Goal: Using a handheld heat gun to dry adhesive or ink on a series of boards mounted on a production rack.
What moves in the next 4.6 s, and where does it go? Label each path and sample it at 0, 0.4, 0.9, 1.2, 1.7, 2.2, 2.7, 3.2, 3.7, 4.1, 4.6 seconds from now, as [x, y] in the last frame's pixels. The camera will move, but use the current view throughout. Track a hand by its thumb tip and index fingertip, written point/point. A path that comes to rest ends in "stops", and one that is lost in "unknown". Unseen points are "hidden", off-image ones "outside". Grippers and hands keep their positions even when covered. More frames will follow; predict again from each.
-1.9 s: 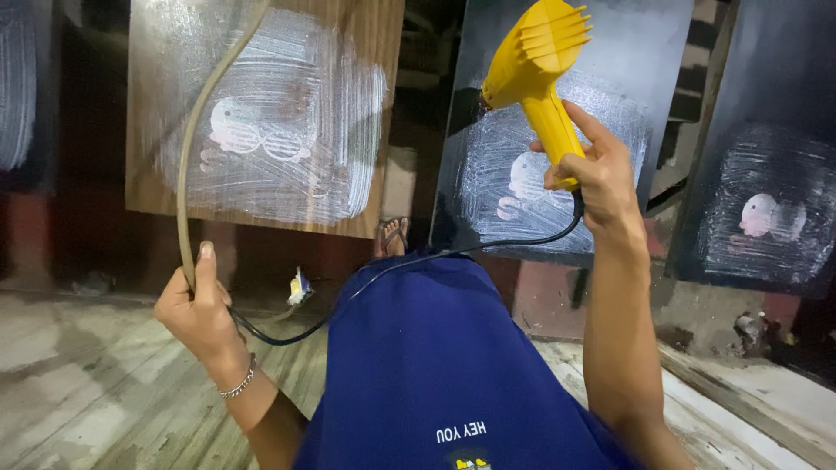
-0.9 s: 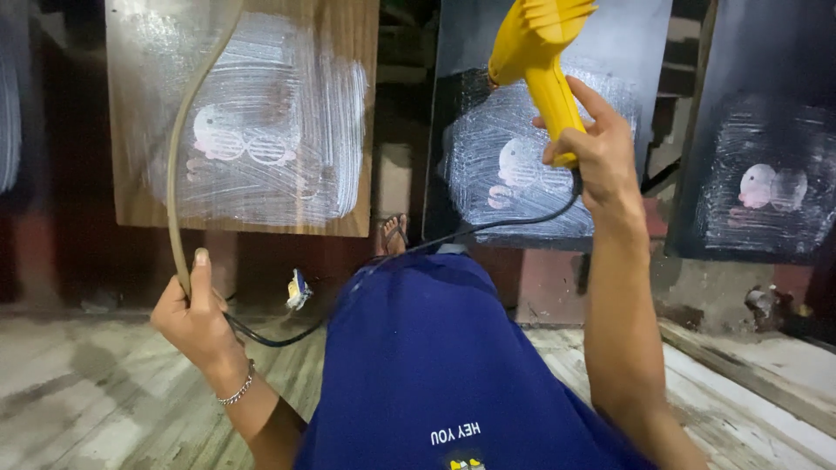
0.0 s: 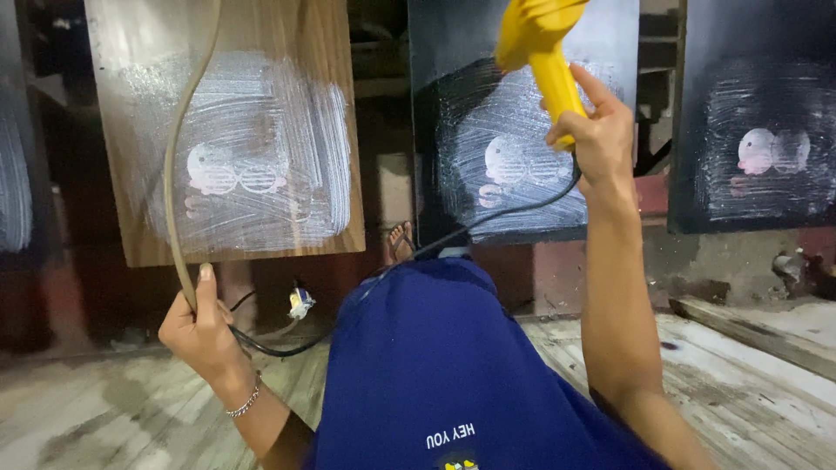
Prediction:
yellow heat gun: [545, 50] [561, 51] [574, 65] [595, 62] [586, 70] [592, 60] [600, 59] [615, 67] [643, 79] [663, 87] [675, 93]
beige extension cable: [170, 170] [183, 171] [192, 160] [201, 158] [214, 158] [216, 149] [227, 144] [232, 143] [241, 143] [249, 146] [257, 153]
left hand: [207, 272]/[224, 324] [214, 273]/[230, 326] [223, 264]/[236, 316] [231, 259]/[244, 312] [238, 257]/[250, 309] [243, 253]/[254, 306] [249, 249]/[258, 300] [254, 246]/[263, 299] [260, 246]/[268, 299] [266, 244]/[273, 296] [276, 254]/[283, 305]
right hand: [551, 137]/[573, 65] [564, 133]/[586, 67] [585, 150]/[599, 84] [598, 146]/[612, 83] [602, 145]/[612, 88] [598, 132]/[615, 76] [606, 127]/[624, 75] [617, 138]/[634, 82] [641, 147]/[658, 96] [664, 149]/[680, 101] [678, 151]/[694, 104]

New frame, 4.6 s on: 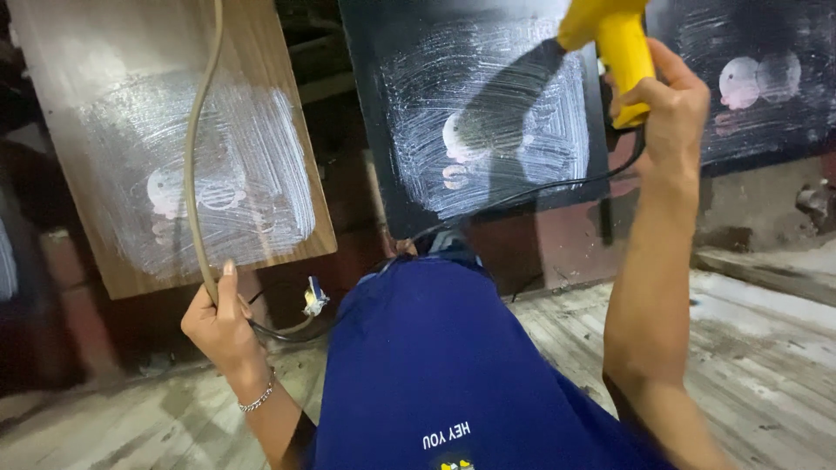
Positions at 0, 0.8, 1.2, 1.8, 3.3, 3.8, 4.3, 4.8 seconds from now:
yellow heat gun: [617, 31] [651, 39] [526, 66] [440, 125] [564, 65] [551, 68] [599, 54] [615, 50]
beige extension cable: [189, 170] [272, 204] [280, 256] [262, 322] [311, 238] [318, 231] [319, 213] [325, 207]
left hand: [230, 267]/[243, 318] [314, 289]/[329, 342] [328, 327]/[350, 374] [326, 373]/[357, 408] [357, 308]/[375, 357] [364, 304]/[383, 353] [367, 290]/[386, 335] [368, 292]/[385, 341]
right hand: [627, 94]/[642, 40] [683, 110]/[667, 50] [589, 129]/[562, 70] [538, 159]/[483, 105] [617, 139]/[596, 69] [606, 142]/[584, 74] [638, 134]/[639, 64] [650, 130]/[646, 63]

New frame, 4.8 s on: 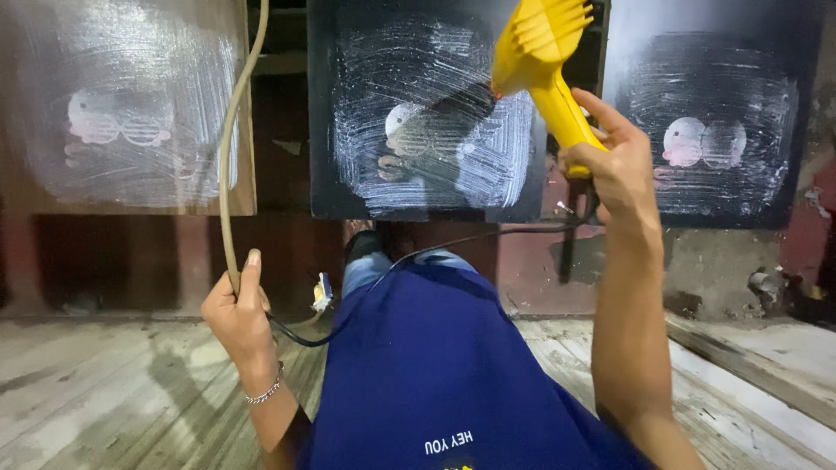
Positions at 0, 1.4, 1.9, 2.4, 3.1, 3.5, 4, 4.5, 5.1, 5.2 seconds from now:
yellow heat gun: [541, 68] [558, 77] [577, 102] [570, 126] [569, 124] [568, 113] [570, 109] [553, 113] [484, 127] [467, 112]
beige extension cable: [225, 157] [235, 155] [254, 138] [250, 133] [235, 160] [240, 136] [235, 150] [207, 173] [190, 160] [181, 158]
left hand: [255, 256]/[259, 309] [264, 258]/[265, 313] [274, 251]/[280, 305] [272, 256]/[276, 312] [266, 264]/[272, 316] [265, 259]/[269, 311] [258, 262]/[264, 313] [243, 265]/[253, 313] [223, 260]/[237, 310] [212, 260]/[226, 310]
right hand: [558, 154]/[572, 90] [578, 148]/[588, 87] [592, 181]/[598, 124] [596, 206]/[594, 147] [593, 200]/[597, 143] [588, 197]/[593, 143] [583, 191]/[594, 136] [572, 204]/[588, 143] [519, 209]/[516, 192] [496, 197]/[494, 182]

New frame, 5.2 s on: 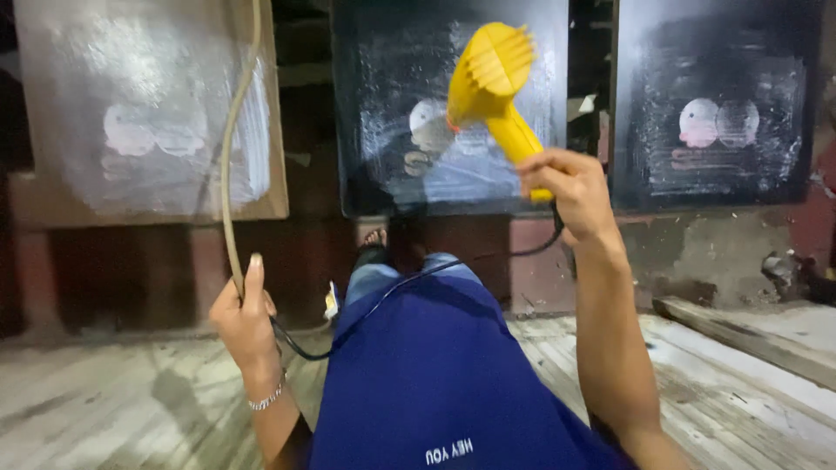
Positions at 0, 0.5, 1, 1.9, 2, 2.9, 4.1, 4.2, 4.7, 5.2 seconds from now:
yellow heat gun: [496, 99] [433, 135] [380, 109] [379, 121] [367, 115] [474, 166] [426, 188] [425, 187] [433, 196] [476, 140]
beige extension cable: [225, 159] [137, 158] [129, 167] [128, 166] [128, 168] [145, 143] [153, 151] [156, 149] [165, 143] [158, 142]
left hand: [256, 258]/[271, 305] [160, 258]/[188, 278] [163, 265]/[178, 288] [168, 258]/[174, 292] [170, 259]/[176, 292] [184, 230]/[183, 264] [194, 240]/[189, 288] [195, 236]/[191, 285] [203, 230]/[198, 279] [200, 236]/[196, 283]
right hand: [528, 180]/[525, 166] [478, 203]/[472, 204] [423, 192]/[417, 180] [428, 191]/[421, 182] [419, 186]/[413, 178] [492, 256]/[496, 247] [461, 272]/[465, 268] [455, 274]/[457, 270] [462, 279]/[465, 274] [488, 223]/[490, 218]

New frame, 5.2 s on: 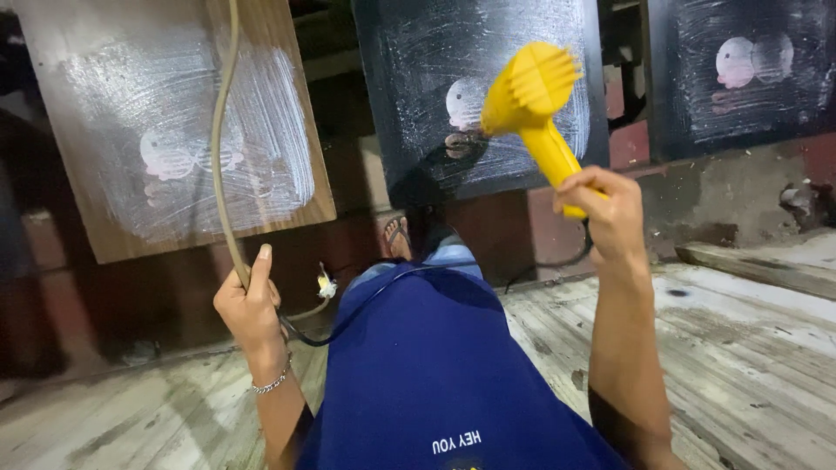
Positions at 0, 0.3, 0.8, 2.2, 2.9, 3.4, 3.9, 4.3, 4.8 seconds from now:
yellow heat gun: [536, 110] [521, 101] [567, 107] [640, 123] [643, 128] [669, 146] [659, 148] [655, 146] [642, 149]
beige extension cable: [216, 159] [202, 157] [207, 138] [227, 98] [228, 98] [231, 103] [222, 104] [202, 95] [199, 70]
left hand: [267, 247]/[273, 295] [258, 253]/[267, 300] [261, 245]/[268, 291] [268, 232]/[266, 283] [269, 240]/[265, 293] [270, 240]/[267, 296] [264, 242]/[262, 290] [259, 233]/[266, 278] [259, 212]/[269, 258]
right hand: [557, 193]/[558, 188] [552, 178]/[555, 171] [593, 185]/[598, 179] [636, 207]/[631, 206] [640, 209]/[636, 210] [661, 223]/[657, 225] [666, 223]/[663, 220] [668, 221]/[663, 218] [662, 228]/[656, 232]

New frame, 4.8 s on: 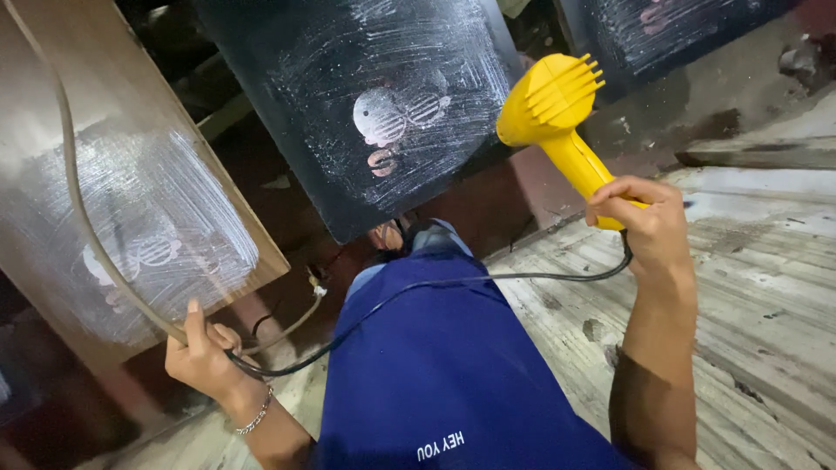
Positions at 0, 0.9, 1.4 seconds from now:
yellow heat gun: [554, 123] [543, 66] [429, 13]
beige extension cable: [76, 202] [66, 204] [44, 264]
left hand: [196, 305]/[218, 347] [192, 304]/[217, 344] [172, 355]/[199, 389]
right hand: [595, 201]/[590, 207] [584, 146]/[580, 153] [486, 84]/[481, 86]

